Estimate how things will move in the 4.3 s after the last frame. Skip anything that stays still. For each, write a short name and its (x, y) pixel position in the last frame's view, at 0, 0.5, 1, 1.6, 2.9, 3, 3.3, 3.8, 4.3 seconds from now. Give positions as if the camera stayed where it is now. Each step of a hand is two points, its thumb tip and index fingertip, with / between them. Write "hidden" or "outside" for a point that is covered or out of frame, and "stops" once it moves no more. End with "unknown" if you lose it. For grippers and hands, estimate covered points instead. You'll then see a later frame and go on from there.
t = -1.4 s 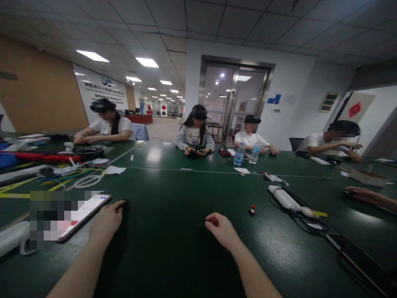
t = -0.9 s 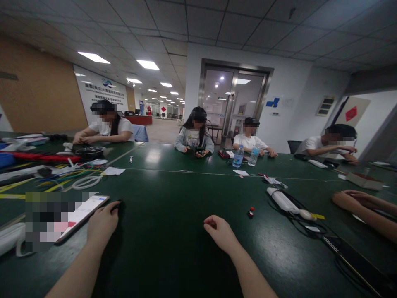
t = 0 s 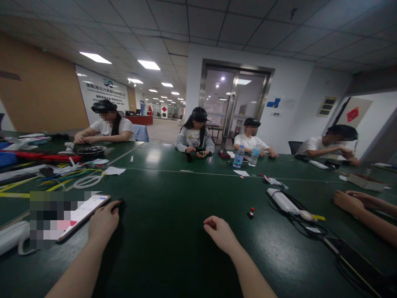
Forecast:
small black plastic holder: (120, 204) (120, 204) (120, 203) (120, 204) (117, 206) (148, 207) (192, 238) (191, 240) (189, 240)
small translucent cover piece: hidden hidden hidden hidden hidden hidden (199, 235) (217, 202) (225, 204)
left hand: (117, 206)/(118, 202) (116, 206)/(117, 202) (116, 206)/(117, 202) (116, 207)/(117, 202) (118, 206)/(111, 199) (146, 212)/(143, 202) (187, 248)/(192, 224) (186, 249)/(192, 229) (185, 249)/(191, 233)
right hand: (206, 227)/(204, 224) (206, 226)/(204, 224) (206, 227)/(204, 224) (206, 227)/(203, 224) (206, 227)/(203, 224) (203, 228)/(201, 221) (193, 252)/(191, 234) (216, 208)/(214, 204) (225, 205)/(227, 203)

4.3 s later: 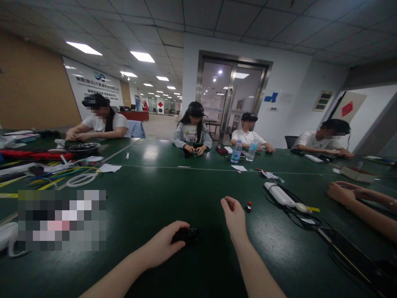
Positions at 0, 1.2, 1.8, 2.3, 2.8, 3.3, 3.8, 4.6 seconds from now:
small black plastic holder: (187, 235) (187, 235) (187, 234) (187, 234) (186, 234) (186, 236) (176, 219) (123, 202)
small translucent cover piece: (223, 199) hidden hidden (212, 201) (193, 231) hidden hidden hidden
left hand: (183, 244)/(190, 228) (182, 244)/(190, 228) (183, 244)/(190, 229) (182, 243)/(190, 228) (184, 244)/(191, 228) (182, 243)/(191, 234) (168, 227)/(179, 223) (119, 206)/(122, 199)
right hand: (223, 200)/(225, 198) (225, 200)/(225, 202) (223, 201)/(224, 203) (211, 205)/(213, 200) (191, 242)/(190, 235) (191, 244)/(189, 236) (196, 229)/(195, 221) (208, 217)/(206, 215)

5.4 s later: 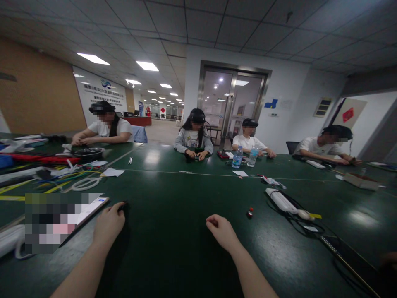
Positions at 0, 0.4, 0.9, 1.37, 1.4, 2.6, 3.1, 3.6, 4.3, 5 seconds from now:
small black plastic holder: (124, 206) (124, 206) (124, 206) (125, 206) (125, 206) (125, 206) (125, 205) (152, 209) (190, 241) (189, 241)
small translucent cover piece: hidden hidden hidden hidden hidden hidden hidden hidden (196, 239) (217, 207)
left hand: (121, 209)/(122, 203) (121, 208)/(122, 203) (120, 209)/(121, 203) (120, 209)/(122, 203) (120, 209)/(122, 203) (121, 209)/(123, 203) (120, 209)/(123, 203) (149, 214)/(152, 204) (186, 251)/(192, 225) (186, 250)/(192, 230)
right hand: (208, 224)/(206, 221) (209, 224)/(206, 221) (208, 224)/(206, 222) (208, 224)/(206, 222) (208, 224)/(206, 222) (208, 224)/(206, 222) (208, 224)/(206, 222) (207, 224)/(205, 222) (194, 247)/(194, 239) (215, 210)/(215, 207)

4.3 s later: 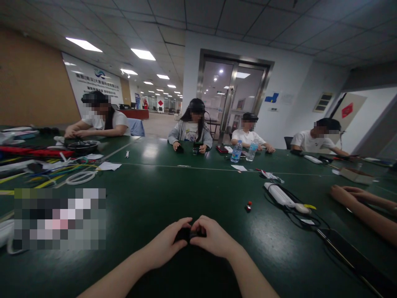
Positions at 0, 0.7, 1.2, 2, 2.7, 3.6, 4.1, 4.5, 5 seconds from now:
small black plastic holder: (189, 234) (188, 234) (188, 233) (188, 234) (187, 232) (187, 234) (176, 217) (119, 202) (120, 201)
small translucent cover piece: (195, 233) (216, 201) (217, 204) hidden hidden hidden hidden hidden hidden
left hand: (185, 244)/(191, 219) (185, 243)/(191, 224) (184, 243)/(193, 226) (185, 243)/(193, 230) (184, 242)/(192, 226) (184, 243)/(192, 227) (168, 225)/(178, 220) (116, 204)/(118, 198) (117, 203)/(116, 199)
right hand: (193, 241)/(193, 233) (214, 204)/(215, 201) (213, 207)/(214, 200) (212, 207)/(212, 203) (209, 211)/(209, 209) (193, 243)/(189, 233) (200, 228)/(198, 219) stops

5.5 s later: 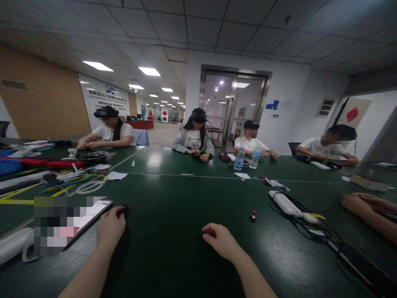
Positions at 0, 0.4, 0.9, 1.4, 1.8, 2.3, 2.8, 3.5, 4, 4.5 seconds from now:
small black plastic holder: (125, 210) (125, 210) (125, 210) (125, 210) (126, 210) (126, 210) (126, 209) (193, 244) stops
left hand: (122, 212)/(122, 208) (123, 212)/(123, 207) (123, 212)/(123, 208) (123, 212)/(123, 208) (124, 212)/(123, 207) (124, 212)/(123, 208) (124, 212)/(123, 208) (191, 256)/(197, 229) (186, 253)/(193, 228) (186, 253)/(194, 233)
right hand: (206, 237)/(202, 231) (205, 237)/(202, 231) (205, 237)/(202, 231) (205, 237)/(202, 232) (206, 237)/(202, 231) (205, 237)/(201, 232) (205, 237)/(202, 231) (197, 259)/(194, 243) (222, 211)/(224, 208) (219, 214)/(221, 211)

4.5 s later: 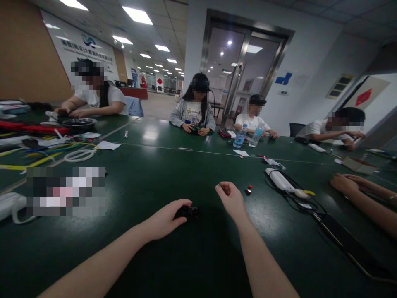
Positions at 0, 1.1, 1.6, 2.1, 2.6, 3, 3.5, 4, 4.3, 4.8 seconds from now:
small black plastic holder: (188, 212) (188, 212) (186, 211) (187, 212) (187, 213) (172, 191) (122, 179) stops
small translucent cover piece: (219, 185) (214, 192) (193, 208) hidden hidden hidden hidden hidden hidden hidden
left hand: (184, 220)/(191, 203) (184, 220)/(191, 204) (186, 220)/(192, 201) (186, 221)/(192, 208) (186, 221)/(193, 212) (165, 199)/(174, 195) (121, 181)/(120, 176) stops
right hand: (217, 187)/(219, 184) (211, 194)/(213, 192) (191, 216)/(190, 209) (192, 219)/(190, 214) (191, 222)/(190, 215) (198, 208)/(198, 201) (201, 206)/(199, 202) stops

